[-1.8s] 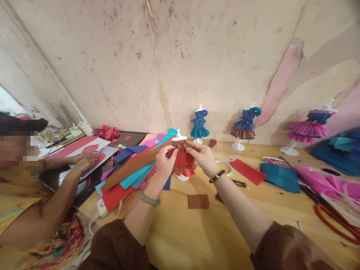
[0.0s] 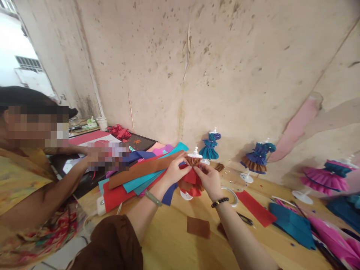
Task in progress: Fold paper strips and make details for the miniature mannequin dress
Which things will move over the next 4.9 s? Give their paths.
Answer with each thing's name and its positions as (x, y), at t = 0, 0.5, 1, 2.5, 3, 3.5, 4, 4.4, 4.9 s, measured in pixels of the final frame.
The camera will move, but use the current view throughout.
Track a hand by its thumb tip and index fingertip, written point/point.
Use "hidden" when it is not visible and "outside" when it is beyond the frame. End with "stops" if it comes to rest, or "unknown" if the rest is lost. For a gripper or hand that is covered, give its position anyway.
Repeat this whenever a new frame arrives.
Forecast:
pleated dark brown paper piece: (222, 229) (222, 229) (222, 229) (234, 218) (212, 200) (211, 206) stops
left hand: (191, 167)/(190, 167) (192, 167)/(190, 167) (193, 166)/(190, 165) (172, 165)/(172, 166) (212, 204)/(211, 204) (201, 171)/(193, 159) (197, 170)/(194, 156) (195, 170)/(195, 159) (200, 164)/(189, 152)
right hand: (194, 166)/(193, 164) (195, 167)/(193, 163) (195, 166)/(193, 165) (233, 221)/(232, 209) (215, 205)/(214, 191) (215, 211)/(210, 200) (214, 206)/(211, 199) (215, 206)/(210, 200) (215, 206)/(210, 202)

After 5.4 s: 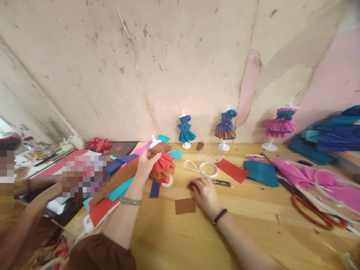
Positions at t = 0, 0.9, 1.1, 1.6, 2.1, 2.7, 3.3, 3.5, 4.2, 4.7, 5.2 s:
white tape roll: (208, 170) (208, 170) (207, 167) (208, 162) (232, 175) (217, 187) (224, 189) (226, 189) (232, 190) (230, 186) (246, 178)
left hand: (160, 153)/(157, 147) (158, 155)/(154, 143) (155, 159)/(146, 145) (183, 179)/(182, 164) (188, 190)/(190, 179) (173, 201)/(177, 202) (185, 208)/(189, 207) (187, 210)/(191, 208) (159, 155)/(145, 145) (160, 170)/(151, 160) (191, 190)/(203, 178)
right hand: (195, 185)/(191, 184) (203, 177)/(200, 174) (201, 170)/(201, 169) (205, 171)/(200, 167) (229, 193)/(218, 181) (214, 202)/(202, 194) (223, 202)/(210, 195) (225, 201)/(211, 192) (232, 198)/(217, 185) (226, 193)/(218, 181) (239, 184)/(235, 176)

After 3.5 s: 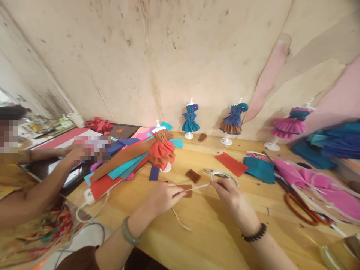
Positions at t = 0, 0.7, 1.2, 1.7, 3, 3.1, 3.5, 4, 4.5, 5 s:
mini mannequin in red and brown dress: (161, 147) (162, 146) (163, 147) (163, 147) (163, 147) (163, 147) (163, 147) (163, 147) (162, 148) (168, 149)
pleated dark brown paper piece: (193, 176) (193, 176) (193, 176) (193, 176) (193, 176) (193, 176) (191, 178) (193, 180) (203, 193) (202, 193)
white tape roll: (224, 180) (229, 181) (229, 178) (245, 172) (193, 148) stops
left hand: (185, 194)/(189, 193) (163, 140)/(148, 129) (162, 155)/(154, 144) (189, 178)/(202, 168) (179, 181)/(184, 169) (182, 180)/(187, 166) (184, 181)/(190, 173) (183, 179)/(187, 172) (165, 141)/(148, 128) (170, 143)/(161, 127)
right hand: (222, 190)/(210, 181) (228, 188)/(215, 175) (224, 184)/(217, 172) (238, 177)/(234, 169) (193, 161)/(188, 158) (190, 172)/(187, 167) (193, 182)/(190, 180) (198, 181)/(196, 183) (209, 191)/(203, 188) (203, 178)/(199, 176)

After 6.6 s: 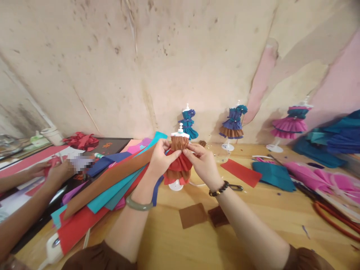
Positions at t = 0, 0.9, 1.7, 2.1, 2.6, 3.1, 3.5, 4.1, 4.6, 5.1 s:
mini mannequin in red and brown dress: (178, 160) (179, 160) (179, 159) (175, 155) (172, 159) (172, 156) stops
pleated dark brown paper piece: (218, 217) (218, 217) (218, 217) (218, 217) (218, 217) (218, 217) (218, 217) (229, 208) (238, 201) (248, 193)
red paper rectangle: (241, 173) (241, 173) (241, 173) (241, 173) (238, 172) (239, 166) (234, 214) (175, 209) (204, 226) (180, 213)
left hand: (180, 151)/(170, 147) (178, 150)/(174, 152) (179, 151)/(174, 152) (174, 148)/(169, 149) (171, 149)/(163, 142) (170, 149)/(163, 141) (169, 165)/(162, 149) (162, 193)/(170, 176) (191, 214)/(196, 198) (171, 203)/(180, 186)
right hand: (184, 150)/(181, 147) (185, 150)/(181, 150) (186, 151)/(181, 150) (193, 148)/(190, 142) (244, 168)/(241, 165) (242, 168)/(238, 167) (238, 206)/(232, 205) unknown

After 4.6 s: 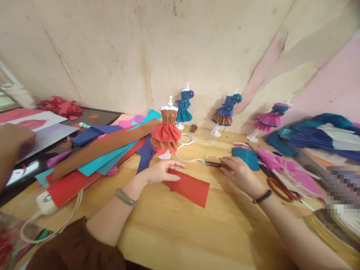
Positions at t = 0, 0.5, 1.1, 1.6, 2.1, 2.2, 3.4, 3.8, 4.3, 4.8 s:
pleated dark brown paper piece: (219, 171) (226, 166) stops
red paper rectangle: (188, 187) (169, 178) (183, 183) (192, 171) (188, 172) (188, 172) (189, 173) (189, 174) (191, 174) (193, 182)
left hand: (179, 178)/(185, 168) (164, 168)/(172, 157) (180, 175)/(184, 163) (190, 183)/(191, 171) (187, 182)/(188, 186) (187, 182)/(188, 186) (185, 183)/(181, 187) (183, 177)/(186, 176) (187, 180)/(188, 183) (190, 190)/(187, 193)
right hand: (221, 166)/(217, 160) (198, 164)/(190, 163) (188, 179)/(182, 173) (197, 171)/(195, 164) (198, 173)/(197, 164) (199, 180)/(197, 167) (198, 188)/(197, 191) (200, 188)/(197, 191) (206, 186)/(201, 178) (203, 189)/(199, 189)

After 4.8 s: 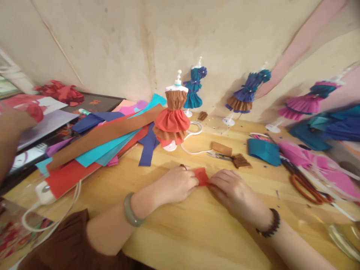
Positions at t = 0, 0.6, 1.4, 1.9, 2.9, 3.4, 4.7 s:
red paper rectangle: (200, 177) (201, 178) (196, 176) (194, 175) (205, 169) (200, 170) (198, 176)
left hand: (197, 186)/(193, 189) (191, 180)/(190, 185) (183, 174)/(179, 176) (182, 173)/(178, 174) (191, 157)/(186, 163) (191, 168)/(189, 156) (193, 167)/(193, 144)
right hand: (213, 186)/(208, 186) (212, 182)/(208, 186) (212, 176)/(209, 163) (211, 174)/(209, 161) (219, 169)/(216, 159) (214, 172)/(214, 159) (201, 171)/(198, 166)

